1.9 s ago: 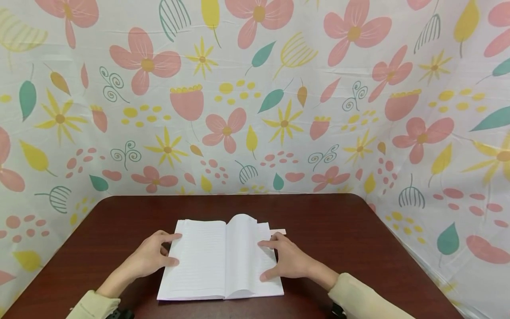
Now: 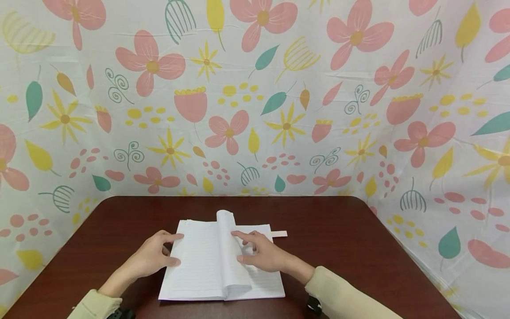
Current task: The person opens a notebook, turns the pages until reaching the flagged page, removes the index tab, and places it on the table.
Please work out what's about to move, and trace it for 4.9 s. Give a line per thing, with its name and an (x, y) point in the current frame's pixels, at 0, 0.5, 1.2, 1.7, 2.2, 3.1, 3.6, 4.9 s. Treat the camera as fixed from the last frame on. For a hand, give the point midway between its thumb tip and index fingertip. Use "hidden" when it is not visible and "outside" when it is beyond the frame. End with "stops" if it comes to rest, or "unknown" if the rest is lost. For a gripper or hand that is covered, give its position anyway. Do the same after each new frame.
white lined notebook page: (229, 250) (228, 249) (223, 249) (218, 250) (216, 250) (215, 251) (213, 251) (199, 258)
right hand: (242, 245) (242, 243) (238, 241) (234, 241) (232, 241) (231, 244) (220, 254) (221, 257)

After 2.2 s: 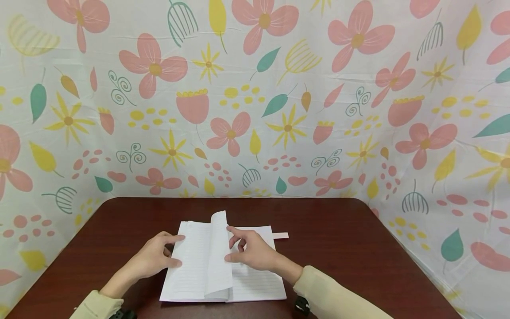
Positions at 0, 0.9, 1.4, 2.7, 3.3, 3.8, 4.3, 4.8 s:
white lined notebook page: (218, 252) (216, 252) (215, 252) (201, 259) stops
right hand: (234, 243) (233, 245) (221, 255) (223, 258) (240, 255) (269, 254) (283, 259) (282, 265)

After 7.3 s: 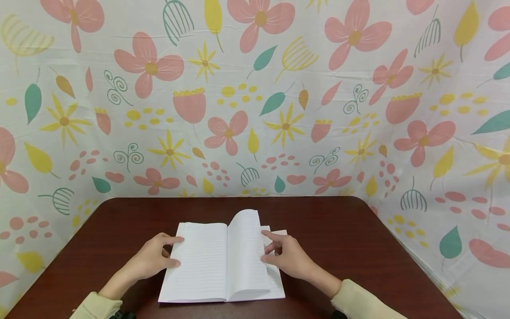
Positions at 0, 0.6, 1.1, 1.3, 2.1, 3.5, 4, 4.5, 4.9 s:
white lined notebook page: (246, 252) (242, 249) (235, 250) (231, 251) (221, 253) (210, 257) (204, 254) (199, 261) (199, 261)
right hand: (269, 244) (262, 246) (252, 246) (249, 247) (237, 248) (226, 250) (222, 255) stops

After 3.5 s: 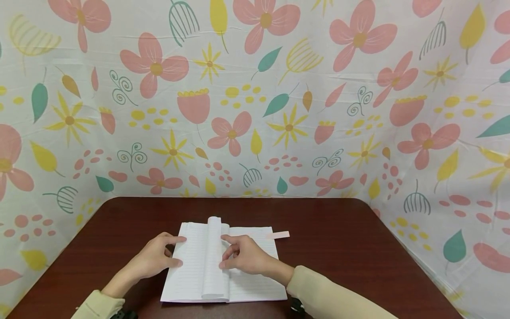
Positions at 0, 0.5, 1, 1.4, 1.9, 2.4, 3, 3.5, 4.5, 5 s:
white lined notebook page: (213, 257) (206, 254) (201, 261) stops
left hand: (193, 252) (193, 252) (191, 251) (191, 249) (193, 259) (199, 258) (238, 252) (239, 261) (240, 265) (240, 266)
right hand: (228, 250) (225, 255) (224, 259) (224, 259) (228, 257) (248, 248) (279, 233) stops

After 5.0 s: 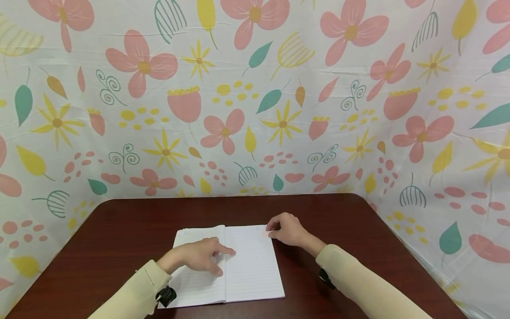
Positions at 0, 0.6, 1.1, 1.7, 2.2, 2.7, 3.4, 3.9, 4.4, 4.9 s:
pale pink index tab: (269, 234) (269, 233) (270, 234) (286, 231) (294, 231) stops
right hand: (277, 233) (277, 234) (277, 234) (292, 231) (303, 231) (300, 230) (298, 231) (297, 231) (298, 231) (300, 234)

